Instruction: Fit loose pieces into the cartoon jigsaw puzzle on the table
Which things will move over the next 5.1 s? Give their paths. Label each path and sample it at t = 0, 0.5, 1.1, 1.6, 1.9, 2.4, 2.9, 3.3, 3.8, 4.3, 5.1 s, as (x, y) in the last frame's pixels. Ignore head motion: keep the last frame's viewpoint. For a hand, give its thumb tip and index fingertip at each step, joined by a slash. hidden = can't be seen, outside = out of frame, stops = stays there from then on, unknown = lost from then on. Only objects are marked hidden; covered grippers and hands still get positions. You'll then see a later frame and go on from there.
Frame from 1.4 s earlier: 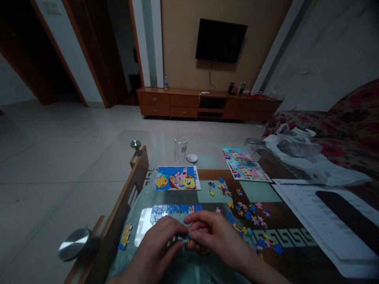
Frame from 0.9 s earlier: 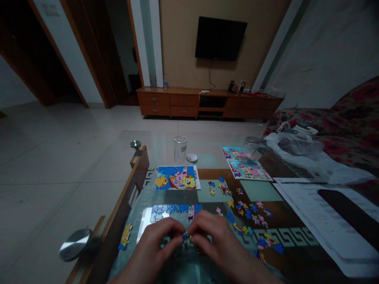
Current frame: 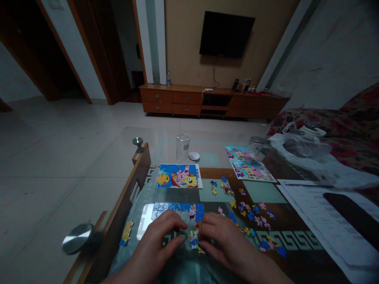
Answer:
blue and pink puzzle piece: (194, 244) (194, 256) (195, 260) (195, 258) (194, 257) (191, 256) (189, 255) (189, 254) hidden hidden (180, 244)
left hand: (182, 239)/(185, 234) (186, 254)/(190, 255) (183, 262)/(192, 256) (182, 253)/(189, 255) (188, 263)/(188, 255) (183, 256)/(183, 252) (173, 259)/(181, 251) (177, 253)/(183, 250) (176, 250)/(186, 247) (182, 259)/(183, 251) (161, 220)/(168, 221)
right hand: (203, 241)/(199, 247) (195, 252)/(193, 253) (199, 232)/(197, 236) (201, 230)/(200, 236) stops

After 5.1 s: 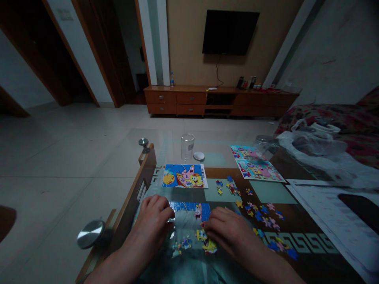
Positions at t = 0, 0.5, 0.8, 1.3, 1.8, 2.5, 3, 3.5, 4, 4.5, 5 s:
left hand: (167, 218)/(174, 220) (170, 228)/(176, 227) (169, 230)/(176, 228) (185, 251)/(185, 241) (180, 236)/(188, 234) (175, 235)/(184, 232) (177, 236)/(183, 234) (169, 231)/(173, 230) (174, 255)/(179, 248) (170, 252)/(175, 242) (171, 251)/(175, 248)

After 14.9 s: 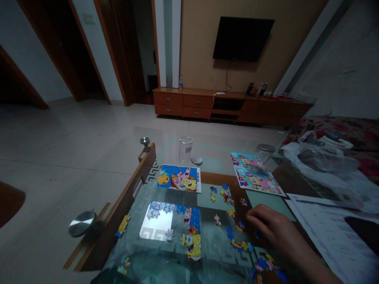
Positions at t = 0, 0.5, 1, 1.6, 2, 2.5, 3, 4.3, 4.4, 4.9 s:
right hand: (249, 216)/(248, 223) (248, 217)/(247, 225) (249, 217)/(246, 222) (249, 215)/(244, 218) stops

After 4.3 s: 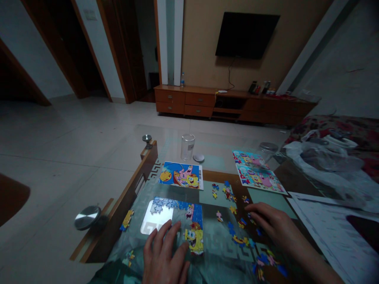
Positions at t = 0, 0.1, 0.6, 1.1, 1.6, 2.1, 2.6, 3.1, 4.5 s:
yellow puzzle piece: (215, 195) (215, 195) (215, 195) (215, 195) (213, 197) (213, 197) (191, 228) (186, 235) (188, 232)
left hand: (178, 253)/(187, 247) (178, 253)/(188, 247) (177, 253)/(187, 246) (177, 253)/(184, 245) (175, 254)/(184, 246) (177, 254)/(186, 250) (177, 257)/(183, 249) (177, 259)/(183, 254) (177, 260)/(184, 253)
right hand: (250, 213)/(244, 213) (251, 213)/(244, 213) (250, 213)/(244, 216) (217, 193)/(217, 196) (218, 196)/(213, 195) (215, 199)/(213, 198) (197, 229)/(193, 232) (192, 236)/(186, 240) (193, 228)/(187, 230)

